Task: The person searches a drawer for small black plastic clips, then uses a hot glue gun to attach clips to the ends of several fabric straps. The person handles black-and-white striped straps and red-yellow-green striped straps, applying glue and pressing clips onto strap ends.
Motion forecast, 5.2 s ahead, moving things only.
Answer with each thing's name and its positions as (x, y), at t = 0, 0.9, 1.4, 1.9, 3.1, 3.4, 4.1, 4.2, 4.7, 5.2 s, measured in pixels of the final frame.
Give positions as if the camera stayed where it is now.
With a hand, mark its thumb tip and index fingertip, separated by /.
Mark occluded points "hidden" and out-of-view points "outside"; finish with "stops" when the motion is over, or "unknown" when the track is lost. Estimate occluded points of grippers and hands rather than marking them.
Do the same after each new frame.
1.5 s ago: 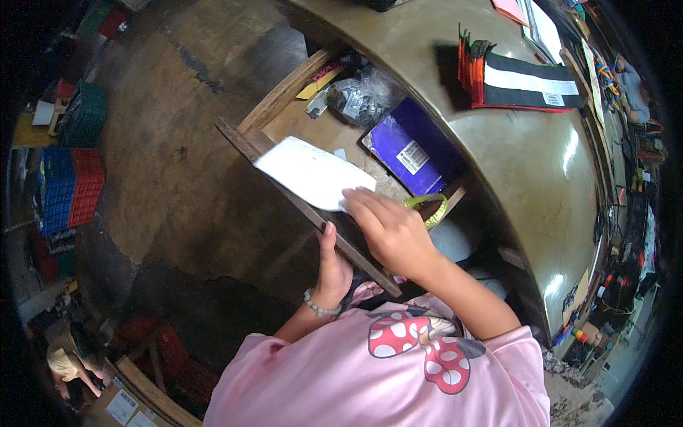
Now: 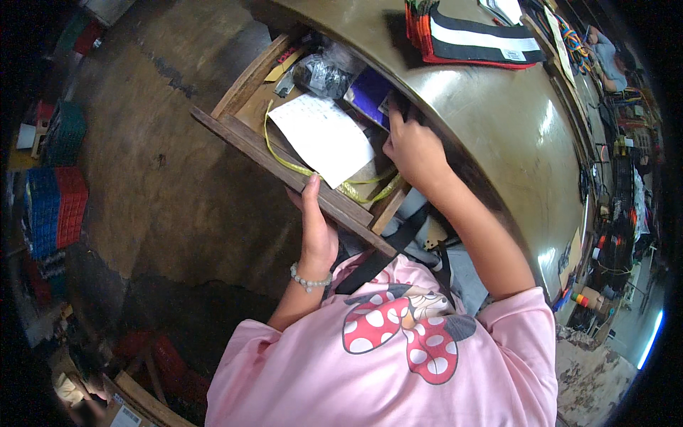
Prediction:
dark wooden drawer: (309, 144) (322, 134) stops
purple notebook: (374, 96) (377, 112) (310, 139) (288, 158) (298, 172) (309, 178) (314, 187) stops
clear bag of black parts: (323, 73) (323, 73) (261, 112) (340, 103) (291, 78) (309, 125) stops
folded lined papers: hidden hidden (358, 86) (358, 86) (361, 84) (311, 52) (288, 67) (289, 66) (288, 68) (289, 75)
red printed lanyard: hidden hidden hidden hidden hidden hidden hidden hidden (331, 68) (341, 80)
left hand: (310, 179)/(302, 167) (357, 104)/(352, 86) (286, 176)/(246, 132) (307, 200)/(306, 165) (358, 103)/(328, 69) (314, 72)/(277, 39) (285, 69)/(271, 31) (288, 68)/(270, 28) (279, 64)/(259, 30) (273, 69)/(264, 36)
right hand: (390, 142)/(392, 105) (381, 160)/(393, 115) (367, 193)/(358, 147) (360, 183)/(327, 154) (339, 153)/(348, 124) (344, 153)/(349, 123) (346, 103)/(348, 81) (344, 108)/(343, 84) (353, 121)/(356, 102) (354, 133)/(357, 107)

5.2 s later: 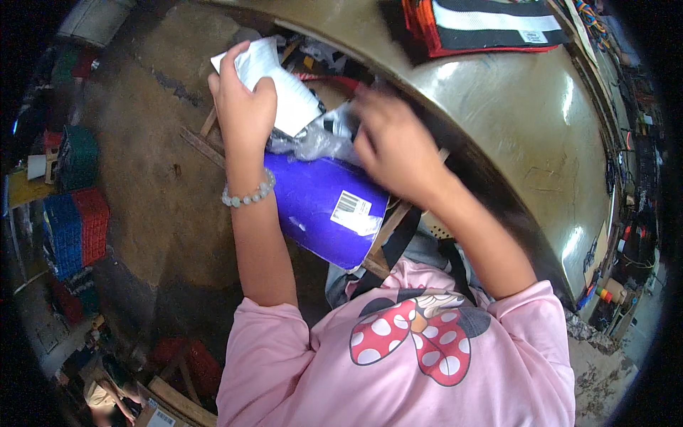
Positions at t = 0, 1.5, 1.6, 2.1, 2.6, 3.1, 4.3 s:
folded lined papers: (275, 85) (295, 96) (298, 95) (298, 89) (309, 97) (304, 102) hidden
clear packet with pale blue contents: (341, 123) (356, 152) (354, 152) (348, 154) (368, 152) stops
red printed lanyard: (336, 81) (358, 112) stops
left hand: (260, 80)/(243, 46) (266, 80)/(252, 41) (267, 77)/(254, 38) (270, 73)/(254, 36) (274, 75)/(260, 37) (266, 77)/(254, 39) (278, 52)/(251, 22)
right hand: (359, 139)/(360, 107) (360, 200)/(379, 168) (358, 201)/(376, 168) (371, 172)/(374, 141) (364, 85)/(393, 66) (403, 101)/(414, 79) (418, 107)/(429, 89)

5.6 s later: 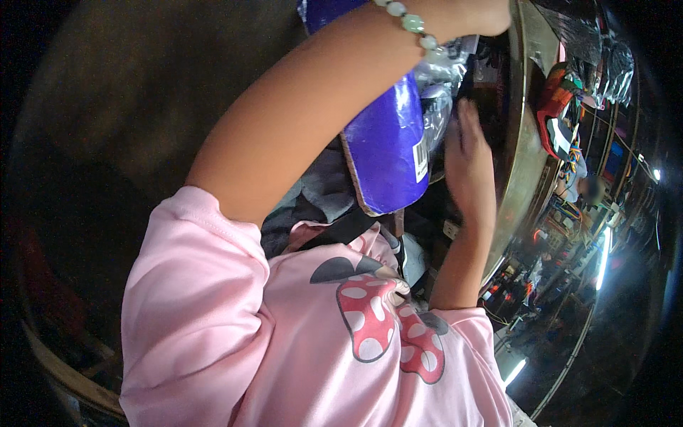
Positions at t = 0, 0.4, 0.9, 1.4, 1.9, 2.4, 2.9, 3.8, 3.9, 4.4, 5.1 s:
purple notebook: (382, 128) (382, 128) (382, 128) (382, 128) (382, 128) (330, 103) (302, 95) (442, 53) (388, 34) (456, 71) hidden
folded lined papers: hidden hidden hidden (438, 8) outside hidden hidden hidden hidden hidden hidden
left hand: outside outside outside outside (436, 8)/outside (439, 44)/(425, 4) (456, 83)/(458, 63) (473, 83)/(475, 23) (443, 82)/(447, 35) (402, 42)/outside (406, 5)/(392, 9)
right hand: (456, 116)/(463, 100) (458, 85)/(471, 71) (471, 92)/(477, 78) (437, 164)/(455, 145) (415, 199)/(461, 148) (382, 164)/(405, 120) (428, 98)/(432, 84) (456, 192)/(457, 162) (458, 214)/(454, 193) (422, 224)/(416, 207) (405, 279)/(406, 268)

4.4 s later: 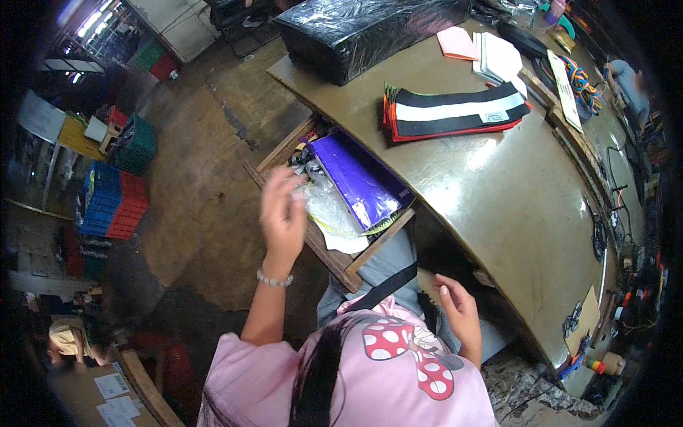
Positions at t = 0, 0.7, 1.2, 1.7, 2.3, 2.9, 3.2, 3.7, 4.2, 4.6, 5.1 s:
wooden drawer with blue sticker: hidden hidden (495, 363) (500, 393) stops
translucent grey plastic bag: hidden hidden (511, 360) (511, 360) (492, 401) (502, 421) (506, 401) (516, 423) stops
crumpled black bag: hidden hidden (474, 332) (442, 374) (441, 380) (464, 351) (470, 360) (466, 354) (473, 350) (477, 373) (508, 384)
black strap bundle with yellow band: hidden hidden hidden (521, 371) (521, 371) (521, 371) (521, 371) (521, 371) (521, 371) (516, 377) (515, 413)
left hand: (303, 202)/(295, 179) (330, 161)/(345, 158) (444, 325)/(451, 328) (447, 398)/(464, 393) (438, 393)/(456, 396) (479, 372)/(493, 361) (467, 378)/(481, 381) (452, 371)/(471, 375) (455, 367)/(476, 367) (465, 381)/(481, 382) (517, 373)/(522, 373)
right hand: (440, 288)/(436, 277) (508, 349)/(507, 337) (481, 380)/(483, 367) (464, 426)/(448, 423) (492, 409)/(511, 397) (504, 425)/(521, 418) (492, 395)/(509, 393) (514, 370)/(514, 372) (521, 376)/(532, 363) (514, 373)/(521, 359) (475, 413)/(488, 402)

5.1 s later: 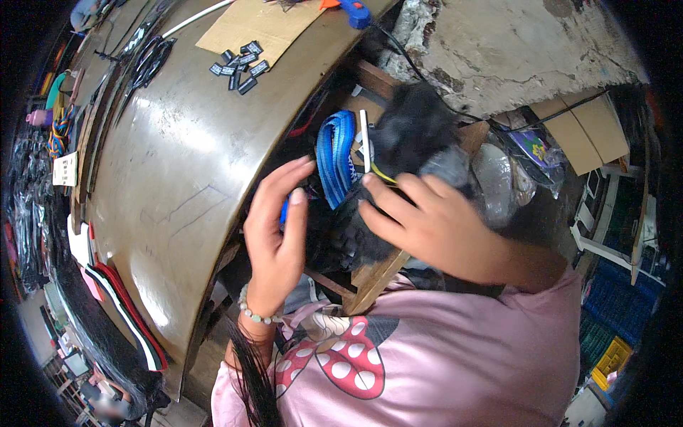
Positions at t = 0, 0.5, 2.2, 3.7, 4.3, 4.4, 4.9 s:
black strap bundle with yellow band: (406, 144) (395, 201) (395, 200) (413, 175) stops
red and black strap bundle: (309, 112) (309, 112) (338, 106) (383, 153) stops
left hand: (298, 195)/(307, 170) (411, 226)/(413, 174) (396, 236)/(365, 192) (408, 229)/(392, 154) (407, 229)/(389, 153) (407, 230)/(389, 152) (403, 230)/(384, 154)
right hand: (400, 224)/(379, 204) (373, 165)/(354, 140) (362, 150)/(357, 129) (307, 107)/(294, 101) (299, 108)/(277, 110) (313, 105)/(294, 107) (327, 89)/(320, 86)

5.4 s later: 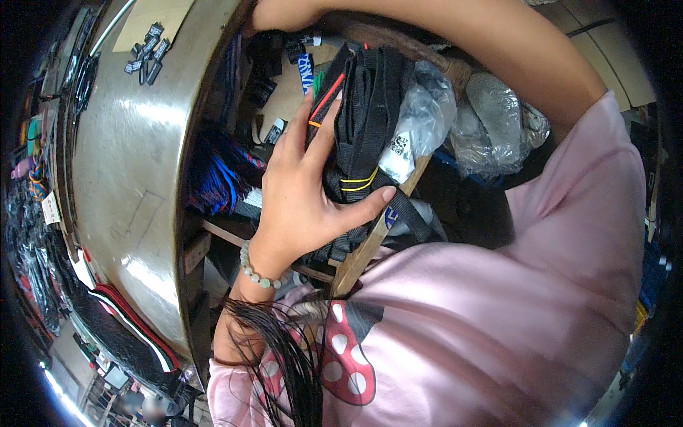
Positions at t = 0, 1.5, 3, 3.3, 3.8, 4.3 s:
red and black strap bundle: hidden (339, 111) (356, 115) (355, 114) (357, 110) (355, 101)
right hand: (279, 27)/(271, 26) (347, 52)/(329, 49) (343, 50)/(344, 43) (359, 59)/(356, 45) (356, 60)/(345, 51) (333, 33)/(333, 27)

